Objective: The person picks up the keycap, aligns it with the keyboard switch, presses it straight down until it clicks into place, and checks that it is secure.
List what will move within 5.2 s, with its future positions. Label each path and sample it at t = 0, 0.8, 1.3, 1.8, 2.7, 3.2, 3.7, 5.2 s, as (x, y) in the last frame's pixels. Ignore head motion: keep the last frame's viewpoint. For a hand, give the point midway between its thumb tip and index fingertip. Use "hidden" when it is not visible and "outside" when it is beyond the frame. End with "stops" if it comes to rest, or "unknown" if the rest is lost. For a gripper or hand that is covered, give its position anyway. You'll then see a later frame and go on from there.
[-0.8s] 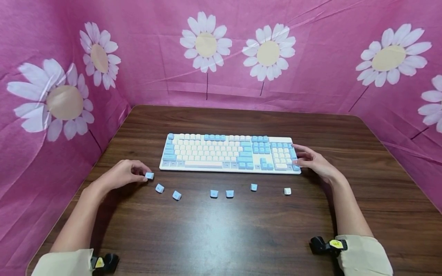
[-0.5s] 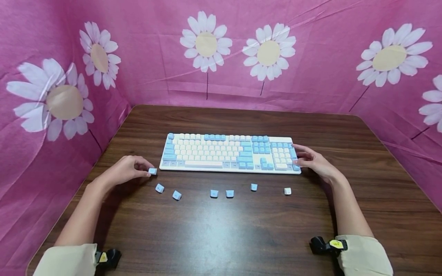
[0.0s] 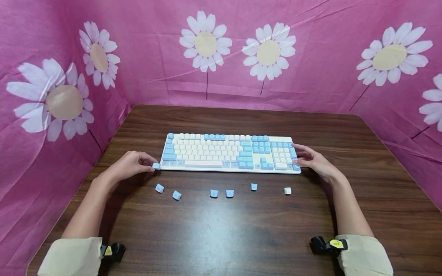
light blue keycap: (156, 166) (161, 161) (162, 162) stops
left hand: (157, 168) (161, 163) (162, 162) stops

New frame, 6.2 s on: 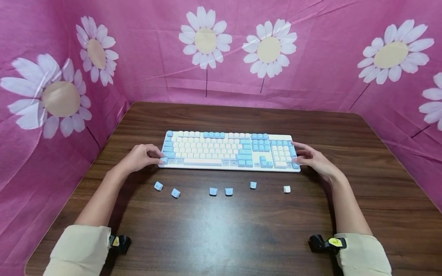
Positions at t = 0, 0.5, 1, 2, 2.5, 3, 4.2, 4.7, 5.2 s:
left hand: (165, 160) (165, 160) (166, 160) (164, 163) (165, 162) (165, 161) (158, 172) (159, 187) (160, 189)

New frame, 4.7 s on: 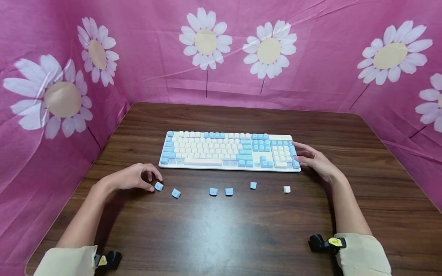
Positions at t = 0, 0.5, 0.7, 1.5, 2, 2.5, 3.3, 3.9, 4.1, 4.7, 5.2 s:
light blue keycap: (159, 186) (159, 186) (159, 186) (161, 181) (162, 179) (164, 175) (167, 171) (167, 170) (168, 169) (169, 166) (171, 162)
left hand: (160, 187) (161, 189) (160, 189) (162, 184) (163, 182) (164, 177) (168, 172) (168, 171) (168, 170) (170, 166) (172, 162)

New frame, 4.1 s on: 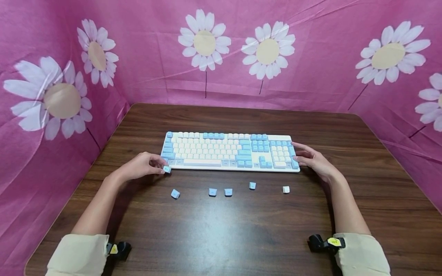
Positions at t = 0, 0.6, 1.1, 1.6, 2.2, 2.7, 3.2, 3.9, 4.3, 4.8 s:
light blue keycap: (167, 169) (168, 166) (170, 162) stops
left hand: (168, 171) (169, 166) (171, 163) stops

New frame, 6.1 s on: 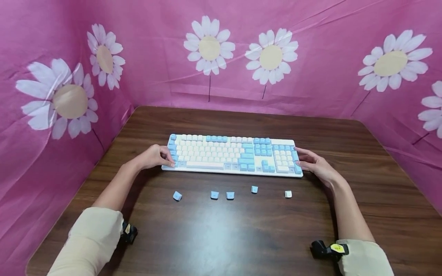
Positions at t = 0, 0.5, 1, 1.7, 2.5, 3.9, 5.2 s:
light blue keycap: (178, 196) (178, 196) (178, 196) (178, 196) (178, 196) (177, 196) (179, 187)
left hand: (176, 165) (176, 165) (176, 165) (175, 167) (179, 192) (180, 200) (182, 191)

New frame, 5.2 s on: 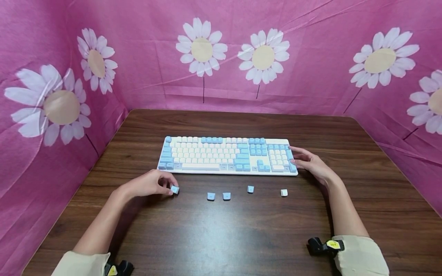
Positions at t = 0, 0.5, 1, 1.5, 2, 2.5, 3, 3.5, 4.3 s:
light blue keycap: (175, 189) (176, 181) (177, 173) (176, 167) (177, 165) stops
left hand: (178, 193) (179, 184) (180, 175) (179, 169) stops

